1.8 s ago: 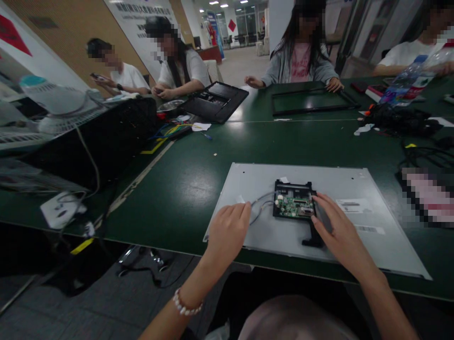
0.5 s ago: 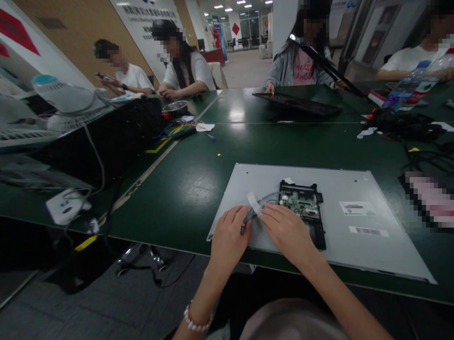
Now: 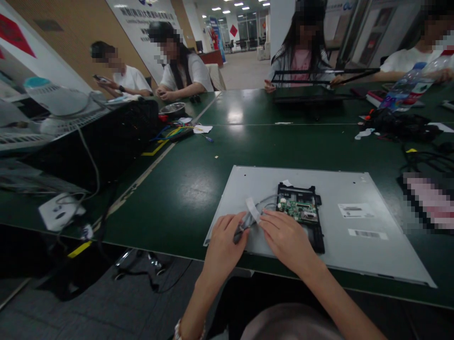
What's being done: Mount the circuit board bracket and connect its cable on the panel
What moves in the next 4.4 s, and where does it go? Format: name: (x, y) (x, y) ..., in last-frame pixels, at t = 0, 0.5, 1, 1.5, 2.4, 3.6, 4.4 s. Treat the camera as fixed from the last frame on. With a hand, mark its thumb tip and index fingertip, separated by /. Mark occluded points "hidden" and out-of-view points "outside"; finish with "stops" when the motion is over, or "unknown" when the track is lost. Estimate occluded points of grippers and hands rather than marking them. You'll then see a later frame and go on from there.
long white tape strip: (253, 210) (255, 209) (254, 208) (261, 212) (274, 224) stops
small white tape piece: (287, 183) (287, 183) (287, 183) (287, 183) (296, 183) hidden hidden
gray cable bundle: (246, 219) (252, 220) (259, 208) (262, 206) hidden hidden hidden
left hand: (243, 230)/(247, 215) (253, 227)/(253, 216) (254, 222)/(260, 210) (261, 214)/(261, 200) (301, 191)/(303, 181) (307, 186)/(307, 188) (305, 191)/(304, 193)
right hand: (266, 229)/(256, 225) (270, 227)/(260, 223) (265, 231)/(257, 226) (267, 255)/(262, 229) (385, 228)/(389, 208) (363, 251)/(358, 219) (342, 254)/(333, 225)

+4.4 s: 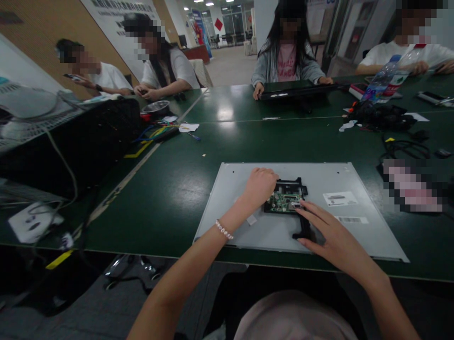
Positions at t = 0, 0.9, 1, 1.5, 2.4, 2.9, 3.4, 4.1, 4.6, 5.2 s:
gray metal display panel: (294, 207) (294, 207) (294, 207) (295, 205) (291, 204) (281, 201) (267, 200) (253, 198) (241, 196) (235, 197)
black bracket with green circuit board: (284, 199) (284, 199) (284, 199) (284, 199) (279, 196) (272, 193) (263, 191) (257, 187) (253, 184) (260, 180)
long white tape strip: (250, 218) (250, 218) (250, 218) (250, 218) (240, 202) (237, 198) (234, 196) (232, 192) (227, 189) (234, 185)
small white tape piece: hidden (273, 172) (273, 172) (273, 172) (270, 170) (270, 167) (267, 166) (264, 165) (258, 164) (262, 161)
gray cable bundle: hidden (240, 207) (240, 207) (240, 207) (237, 204) (236, 202) (233, 200) (230, 197) (225, 194) (239, 179)
left hand: (274, 180)/(275, 183) (231, 193)/(226, 179) (225, 200)/(218, 186) (221, 206)/(215, 192) (217, 206)/(214, 195) (217, 204)/(211, 194) (215, 199)/(210, 191) (207, 197)/(203, 190) (200, 194)/(195, 188) (236, 181)/(228, 173)
right hand: (305, 237)/(296, 211) (366, 205)/(371, 190) (364, 206)/(368, 192) (363, 205)/(366, 192) (360, 204)/(362, 191) (353, 203)/(353, 189) (344, 209)/(339, 193) (337, 211)/(330, 195) (330, 213)/(320, 197) (326, 217)/(316, 199)

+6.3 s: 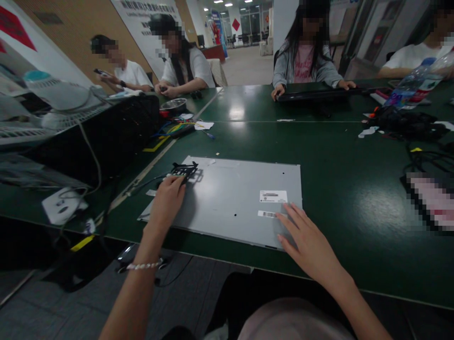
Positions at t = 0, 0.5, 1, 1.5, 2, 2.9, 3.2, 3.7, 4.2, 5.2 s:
black bracket with green circuit board: (177, 177) (185, 183) (192, 184) (192, 184) (192, 184) (192, 184) (192, 184) (192, 184) (192, 184) (195, 190)
long white tape strip: (152, 193) (148, 208) (154, 202) (144, 182) (140, 184) (130, 188) hidden hidden hidden hidden
gray cable bundle: (152, 181) (141, 196) (153, 197) (153, 197) (153, 197) (153, 197) (153, 197) (153, 197) (153, 197) (148, 221)
left hand: (183, 186)/(186, 179) (189, 197)/(192, 189) (162, 196)/(154, 189) (131, 183)/(132, 181) (165, 165)/(165, 164) (171, 163)/(168, 164) (161, 175)/(156, 176) (159, 177)/(159, 176) (162, 179)/(160, 179) (159, 184)/(161, 179)
right hand: (282, 238)/(276, 216) (270, 246)/(266, 224) (270, 244)/(266, 222) (270, 240)/(266, 219) (267, 240)/(262, 219) (293, 276)/(273, 251) unknown

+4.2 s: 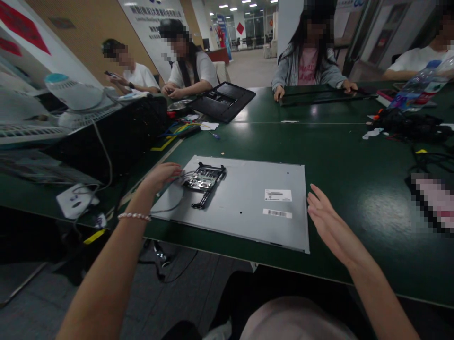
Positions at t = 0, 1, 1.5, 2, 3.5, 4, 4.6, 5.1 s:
gray metal display panel: (238, 197) (244, 201) (268, 202) (284, 205) (311, 207) stops
black bracket with green circuit board: (204, 178) (208, 182) (230, 182) (244, 184) (262, 189) (267, 186) (276, 190) (298, 199)
gray cable bundle: (181, 190) (185, 194) (211, 195) (225, 197) (248, 205) (248, 205) (249, 215) (234, 226)
left hand: (183, 168)/(182, 168) (182, 172)/(183, 168) (205, 170)/(206, 167) (217, 172)/(218, 168) (249, 184)/(246, 174) (259, 186)/(257, 169) (270, 199)/(273, 179) (291, 212)/(290, 188)
right hand: (308, 204)/(312, 184) (336, 207)/(333, 187) (388, 210)/(377, 190) (406, 213)/(400, 194) (406, 218)/(414, 201) (396, 214)/(406, 196) (366, 209)/(373, 188) (324, 223)/(319, 193)

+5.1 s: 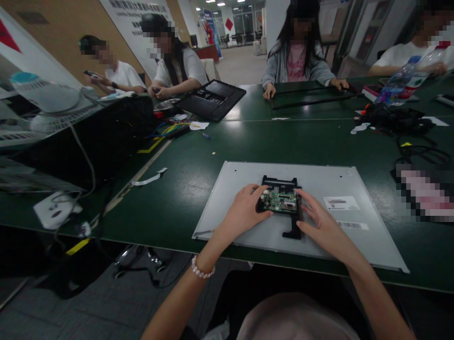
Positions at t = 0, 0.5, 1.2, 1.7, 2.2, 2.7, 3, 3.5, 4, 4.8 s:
black bracket with green circuit board: (279, 198) (291, 197) (291, 192) (293, 191) (293, 191) (295, 194) (295, 193) (293, 190) (289, 193) (278, 196)
gray cable bundle: (209, 231) (227, 221) (227, 217) (243, 208) stops
left hand: (270, 213)/(269, 188) (284, 212)/(280, 186) (280, 206)/(281, 181) (250, 196)/(247, 177) (243, 199)/(241, 183) (280, 209)/(282, 186) (280, 206)/(283, 186) (279, 203)/(282, 183) (210, 172)/(208, 163) (166, 167)/(162, 169)
right hand: (301, 222)/(296, 191) (316, 221)/(312, 189) (307, 208)/(300, 195) (315, 205)/(312, 188) (314, 209)/(312, 191) (311, 208)/(305, 197) (311, 204)/(305, 196) (308, 202)/(304, 188) (308, 206)/(307, 184) (297, 209)/(296, 188)

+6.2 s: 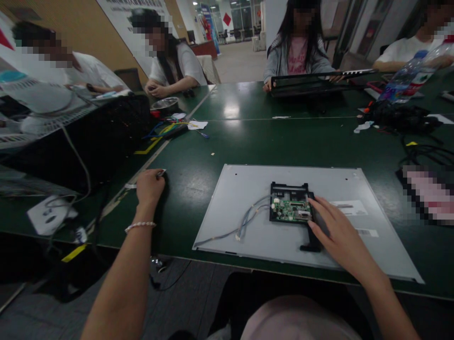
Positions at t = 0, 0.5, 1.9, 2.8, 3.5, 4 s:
black bracket with green circuit board: (290, 207) (291, 211) (309, 213) (311, 218) (306, 238) (304, 242)
small white tape piece: (162, 172) (161, 172) (295, 183) (299, 189) (289, 206) (289, 206)
left hand: (162, 177)/(163, 171) (159, 174)/(159, 169) (296, 189)/(299, 190) (294, 190)/(299, 184) (151, 193)/(135, 190) (131, 201)/(127, 208)
right hand: (312, 224)/(309, 201) (314, 229)/(312, 204) (335, 232)/(331, 206) (340, 237)/(344, 205) (337, 266)/(340, 227) (335, 273)/(338, 233)

